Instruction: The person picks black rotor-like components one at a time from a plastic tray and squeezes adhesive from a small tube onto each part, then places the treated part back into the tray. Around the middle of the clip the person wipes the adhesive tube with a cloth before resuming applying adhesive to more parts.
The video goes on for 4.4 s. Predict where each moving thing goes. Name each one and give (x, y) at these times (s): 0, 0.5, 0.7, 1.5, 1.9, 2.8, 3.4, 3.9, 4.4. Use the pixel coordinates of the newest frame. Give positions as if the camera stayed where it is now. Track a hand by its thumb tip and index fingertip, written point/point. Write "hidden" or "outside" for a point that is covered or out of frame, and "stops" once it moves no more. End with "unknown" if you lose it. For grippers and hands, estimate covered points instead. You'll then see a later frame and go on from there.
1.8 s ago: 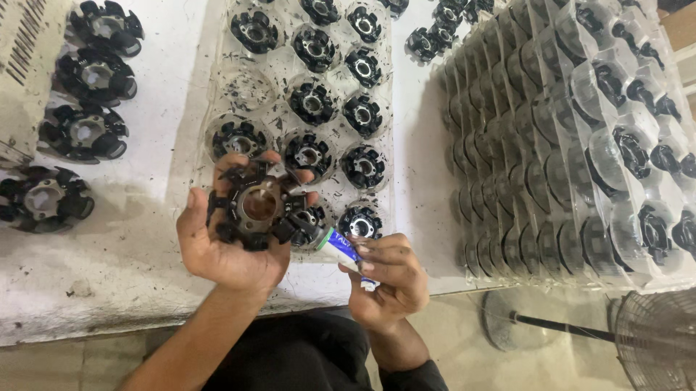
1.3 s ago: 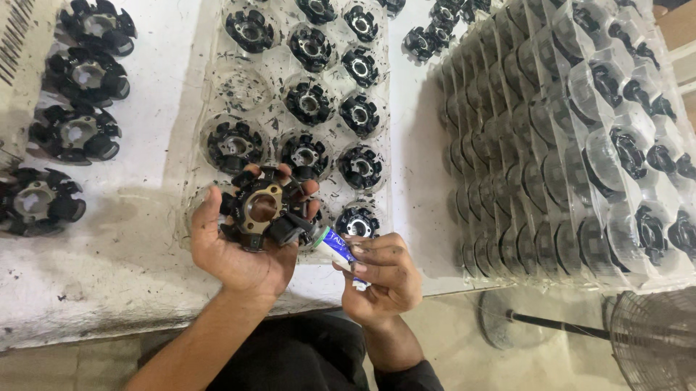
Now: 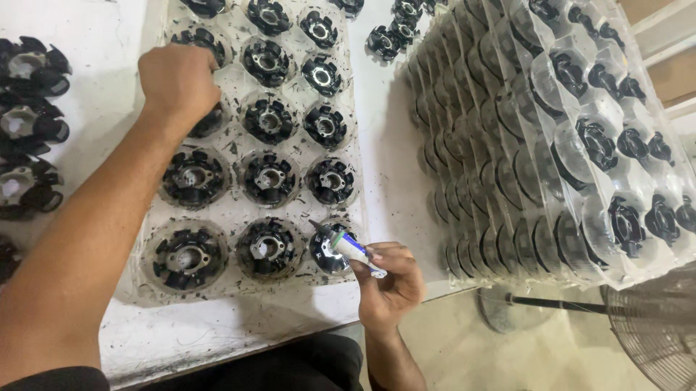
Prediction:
adhesive tube: (350, 248) (360, 238) (361, 234) (318, 291) (320, 292) (321, 290) (321, 289) (320, 283) (350, 278)
black rotor part: (200, 43) (218, 54) (227, 109) (232, 264) (241, 255) (238, 250) (241, 251) (244, 245) (187, 35)
left hand: (208, 74)/(210, 69) (243, 61)/(215, 53) (228, 114)/(211, 88) (244, 279)/(253, 228) (252, 267)/(265, 223) (184, 245)/(230, 206) (194, 242)/(234, 212) (196, 226)/(239, 206) outside
right hand: (354, 261)/(375, 261) (364, 251)/(380, 246) (368, 243)/(380, 232) (322, 296)/(343, 304) (330, 296)/(343, 305) (329, 297)/(346, 303) (320, 294)/(344, 303) (323, 291)/(345, 296) (349, 285)/(372, 288)

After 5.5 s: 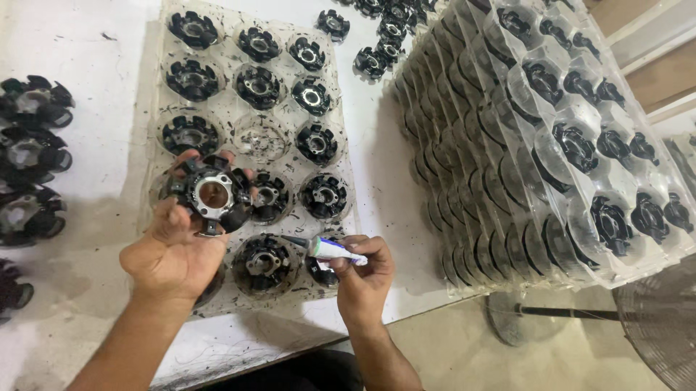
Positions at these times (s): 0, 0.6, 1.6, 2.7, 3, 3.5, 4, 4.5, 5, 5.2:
adhesive tube: (333, 251) (318, 293) (318, 297) (321, 289) (349, 269) (381, 266) (368, 252) (322, 299) (321, 307) (331, 317)
black rotor part: (213, 195) (241, 255) (246, 248) (253, 249) (249, 168) (260, 139) stops
black rotor part: (258, 86) (258, 86) (258, 86) (258, 86) (258, 86) (265, 86) (288, 149) (235, 246) (248, 265) (253, 277)
left hand: (185, 220)/(201, 164) (242, 273)/(253, 229) (238, 260)/(252, 221) (209, 231)/(249, 215) (216, 148)/(240, 142) (273, 101)/(255, 92) (290, 167)/(273, 139) (227, 267)/(239, 210) (230, 279)/(252, 226) (248, 297)/(267, 245)
right hand: (336, 260)/(354, 252) (314, 299)/(342, 306) (332, 303)/(343, 312) (325, 294)/(342, 302) (345, 279)/(372, 283) (380, 278)/(403, 279) (375, 261)/(390, 252) (315, 308)/(339, 323) (318, 314)/(344, 332) (328, 324)/(356, 338)

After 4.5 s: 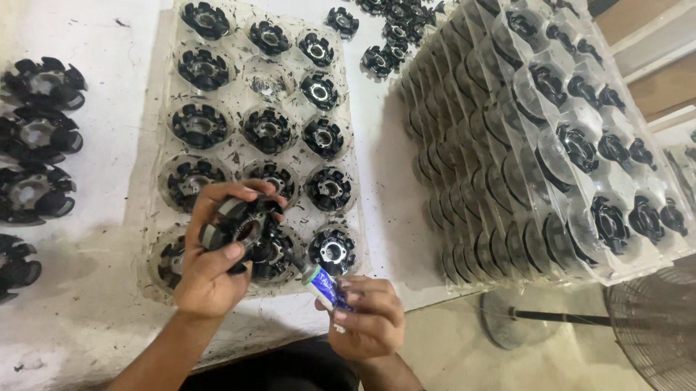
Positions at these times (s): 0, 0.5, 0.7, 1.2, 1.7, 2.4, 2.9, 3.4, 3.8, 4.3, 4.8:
adhesive tube: (324, 288) (324, 295) (333, 306) (330, 304) (330, 302) (329, 290) (325, 291) (378, 284) (378, 289) (385, 302) (413, 263)
black rotor part: (244, 229) (252, 253) (253, 266) (252, 267) (252, 255) (257, 251) (256, 248) (254, 124) (276, 84) (270, 80) (270, 80)
black rotor part: (323, 137) (323, 137) (323, 137) (323, 137) (323, 137) (323, 137) (323, 137) (323, 137) (323, 137) (331, 139) (344, 187)
left hand: (236, 250)/(248, 195) (239, 260)/(261, 211) (256, 278)/(276, 229) (270, 278)/(286, 232) (257, 265)/(275, 223) (223, 244)/(256, 216) (223, 236)/(256, 215) (227, 90)/(250, 96) (271, 52)/(277, 46) (336, 153)/(317, 140) (343, 190)/(327, 186)
right hand: (317, 297)/(341, 311) (320, 302)/(346, 319) (330, 312)/(357, 326) (345, 312)/(353, 325) (347, 312)/(354, 324) (337, 298)/(350, 311) (338, 300)/(345, 311) (372, 288)/(394, 302) (373, 296)/(394, 307) (379, 313)/(403, 327) (416, 275)/(429, 277)

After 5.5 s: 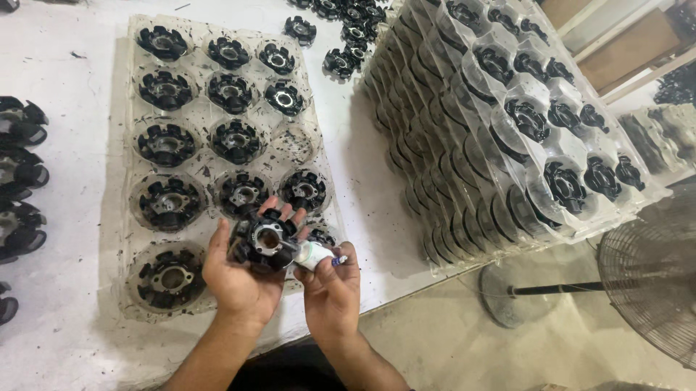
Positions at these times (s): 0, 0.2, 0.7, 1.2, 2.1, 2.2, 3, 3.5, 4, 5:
adhesive tube: (315, 255) (330, 273) (326, 313) (321, 314) (327, 303) (324, 303) (329, 288) (360, 292) (376, 287) (319, 296)
black rotor part: (266, 240) (253, 240) (245, 277) (249, 272) (246, 267) (247, 267) (257, 253) (294, 137) (298, 144) (298, 144)
black rotor part: (284, 98) (284, 98) (284, 98) (284, 98) (284, 98) (284, 98) (284, 98) (284, 98) (290, 100) (234, 249)
left hand: (222, 224)/(269, 201) (207, 223)/(250, 196) (242, 300)/(260, 249) (246, 285)/(268, 247) (206, 262)/(239, 230) (208, 262)/(241, 234) (222, 236)/(259, 223) (293, 114)/(293, 115) (312, 102)/(283, 94) (238, 276)/(226, 216)
right hand: (332, 261)/(341, 251) (334, 284)/(356, 275) (326, 320)/(352, 331) (336, 318)/(348, 330) (327, 309)/(350, 320) (328, 310)/(348, 321) (336, 300)/(358, 306) (362, 303)/(385, 305) (378, 297)/(400, 299) (323, 303)/(345, 310)

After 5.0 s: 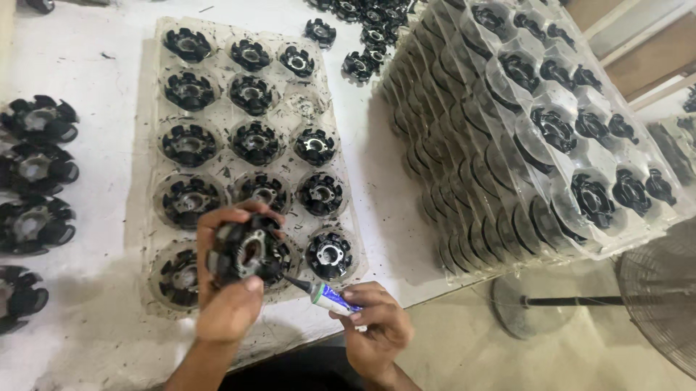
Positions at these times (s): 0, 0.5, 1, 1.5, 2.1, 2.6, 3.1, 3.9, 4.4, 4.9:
adhesive tube: (333, 301) (330, 316) (333, 317) (334, 311) (337, 310) (339, 308) (382, 289) (377, 302) (360, 305) (397, 288)
black rotor part: (252, 253) (250, 293) (248, 286) (246, 277) (264, 272) (269, 271) (284, 165) (316, 122) stops
clear plastic tray: (248, 149) (248, 149) (248, 149) (248, 149) (248, 149) (248, 149) (248, 149) (248, 149) (248, 152) (250, 191)
left hand: (255, 280)/(245, 219) (264, 303)/(280, 257) (263, 289)/(282, 253) (235, 274)/(261, 237) (235, 261)/(265, 242) (238, 258)/(272, 242) (260, 139)/(279, 139) (292, 194)/(288, 191) (250, 315)/(252, 305) (287, 375)/(271, 340)
right hand: (336, 307)/(358, 317) (345, 322)/(356, 334) (350, 327)/(355, 335) (347, 316)/(357, 328) (351, 316)/(359, 328) (342, 313)/(362, 326) (381, 299)/(403, 307) (377, 312)/(396, 316) (362, 315)/(381, 320) (396, 299)/(415, 303)

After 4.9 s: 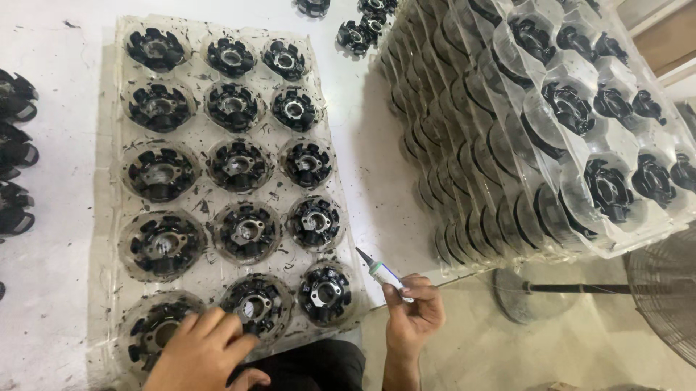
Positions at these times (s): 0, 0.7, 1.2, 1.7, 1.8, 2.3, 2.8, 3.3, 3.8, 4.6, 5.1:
adhesive tube: (387, 278) (404, 271) (394, 274) (397, 275) (397, 274) (402, 268) (375, 264) (311, 293) (282, 239) (290, 250) (291, 252)
black rotor part: (155, 49) (158, 53) (153, 59) (150, 60) (150, 60) (113, 35) (0, 106) (127, 240) (207, 206) (205, 214) (200, 215)
left hand: (269, 366)/(254, 329) (160, 47)/(135, 40) (166, 49)/(156, 33) (164, 45)/(158, 35) (168, 54)/(165, 44) (144, 21)/(133, 32) outside/(20, 86) (46, 246)/(111, 198) (171, 196)/(205, 166) (181, 209)/(214, 179) (171, 206)/(208, 176)
right hand: (386, 289)/(405, 295) (401, 281)/(415, 285) (394, 285)/(407, 284) (396, 285)/(409, 286) (397, 286)/(410, 287) (402, 279)/(414, 281) (374, 277)/(393, 285) (308, 305)/(334, 313) (294, 249)/(306, 260) (312, 260)/(315, 272) (307, 263)/(313, 273)

